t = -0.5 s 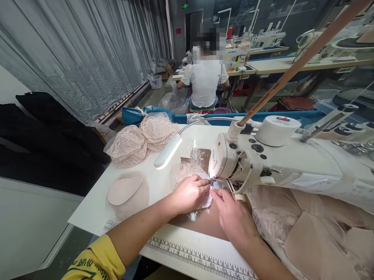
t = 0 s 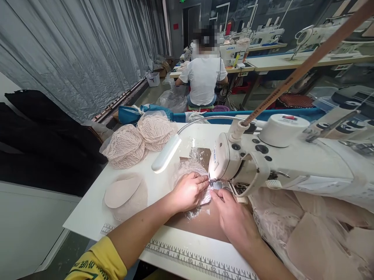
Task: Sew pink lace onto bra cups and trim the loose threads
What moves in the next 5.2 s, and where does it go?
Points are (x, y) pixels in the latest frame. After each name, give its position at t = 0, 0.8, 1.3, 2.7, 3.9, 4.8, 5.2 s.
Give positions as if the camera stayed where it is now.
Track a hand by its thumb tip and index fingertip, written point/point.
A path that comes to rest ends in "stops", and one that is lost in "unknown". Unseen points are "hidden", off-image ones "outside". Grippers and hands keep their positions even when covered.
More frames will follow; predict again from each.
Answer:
pink lace bra cup: (192, 180) (196, 228) (202, 225) (191, 206) (189, 200) (189, 200) (189, 189)
left hand: (206, 190)/(211, 184) (192, 216)/(204, 214) (208, 213)/(213, 196) (200, 208)/(197, 212) (202, 218)/(212, 215) (202, 214)/(211, 205) (200, 200)/(211, 191)
right hand: (226, 204)/(211, 191) (223, 207)/(212, 202) (225, 206)/(212, 196) (235, 229)/(225, 238) (235, 229)/(217, 218) (234, 225)/(215, 215) (226, 210)/(212, 200)

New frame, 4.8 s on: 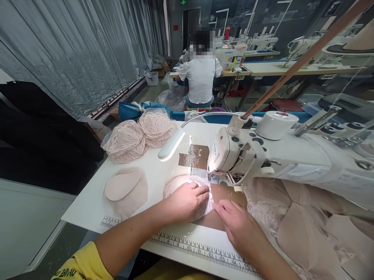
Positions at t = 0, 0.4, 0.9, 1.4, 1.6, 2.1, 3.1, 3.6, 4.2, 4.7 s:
pink lace bra cup: (188, 193) (188, 183) (186, 173) (187, 169) (187, 167) (192, 198) (192, 192) (192, 190) (192, 180) (191, 172)
left hand: (200, 206)/(209, 197) (198, 193)/(209, 184) (199, 188)/(210, 186) (198, 182)/(208, 179) (198, 181)/(207, 178) (202, 191)/(194, 190) (200, 195)/(207, 188) (203, 195)/(210, 187) (205, 192)/(210, 186) (203, 185)/(208, 180)
right hand: (230, 215)/(213, 207) (223, 202)/(209, 194) (224, 198)/(210, 187) (222, 193)/(210, 184) (221, 192)/(210, 184) (224, 192)/(213, 185) (222, 194)/(210, 187) (221, 196)/(209, 188) (221, 194)/(209, 186) (220, 193)/(209, 185)

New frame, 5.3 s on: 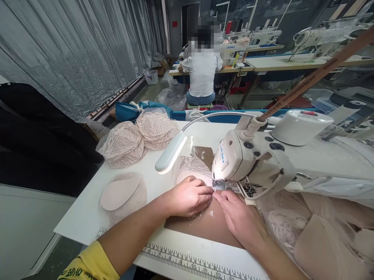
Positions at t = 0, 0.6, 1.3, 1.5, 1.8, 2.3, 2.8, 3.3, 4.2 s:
pink lace bra cup: (193, 177) (192, 177) (191, 177) (192, 176) (190, 175) (190, 175) (189, 175) (189, 172) (176, 168)
left hand: (210, 204)/(214, 198) (211, 203)/(215, 195) (211, 202)/(201, 203) (211, 203)/(202, 203) (211, 204)/(209, 201) (212, 200)/(214, 194) (210, 207)/(212, 203) (209, 198)/(212, 194) (194, 179)/(197, 170)

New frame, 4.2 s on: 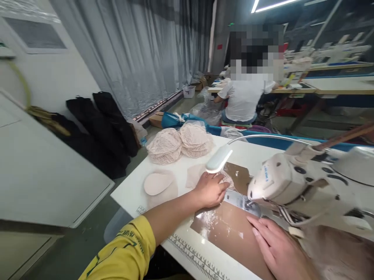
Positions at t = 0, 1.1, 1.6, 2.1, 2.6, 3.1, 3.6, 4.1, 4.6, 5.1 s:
pink lace bra cup: (160, 185) (231, 260) (240, 276) (238, 265) (235, 248) (233, 245) (234, 243) (236, 240) (233, 239) (234, 237)
left hand: (225, 193)/(228, 185) (238, 245)/(241, 223) (244, 254)/(235, 234) (243, 240)/(229, 217) (232, 205)/(239, 205) (239, 227)/(245, 221) (243, 231)/(246, 225) (235, 227)/(244, 221) (237, 230)/(248, 223) (236, 231)/(248, 224)
right hand: (256, 229)/(247, 219) (248, 249)/(242, 250) (247, 248)/(247, 258) (248, 248)/(254, 262) (250, 236)/(244, 228) (252, 235)/(247, 227) (257, 222)/(249, 222) outside (259, 228)/(249, 218) (272, 226)/(258, 219)

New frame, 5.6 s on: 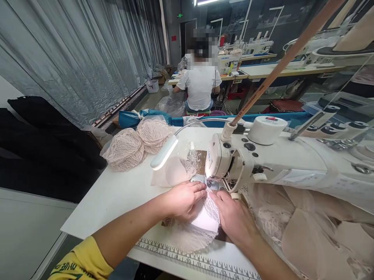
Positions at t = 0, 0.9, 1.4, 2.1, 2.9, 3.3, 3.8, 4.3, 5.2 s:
pink lace bra cup: (196, 216) (191, 205) (189, 202) (188, 199) (190, 194) (191, 190) (190, 186) (190, 184) (190, 182)
left hand: (197, 209)/(208, 192) (202, 202)/(206, 198) (200, 203)/(204, 197) (200, 206)/(211, 197) (200, 200)/(209, 192) (199, 196)/(209, 189) (201, 198)/(207, 192) (197, 197)/(202, 198) (203, 202)/(209, 188)

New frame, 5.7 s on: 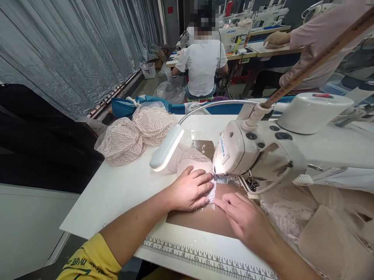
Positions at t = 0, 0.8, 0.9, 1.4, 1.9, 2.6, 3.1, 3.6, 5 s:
left hand: (211, 201)/(214, 185) (208, 194)/(200, 195) (207, 193)/(201, 195) (207, 192)/(202, 195) (207, 201)/(211, 199) (206, 200)/(213, 200) (206, 194)/(214, 186) (206, 193)/(215, 184) (208, 196)/(206, 185)
right hand: (230, 208)/(213, 201) (231, 208)/(216, 203) (232, 207)/(217, 202) (227, 207)/(212, 199) (229, 212)/(214, 209) (231, 208)/(214, 202) (230, 210)/(214, 206) (231, 204)/(215, 199) (233, 196)/(220, 185)

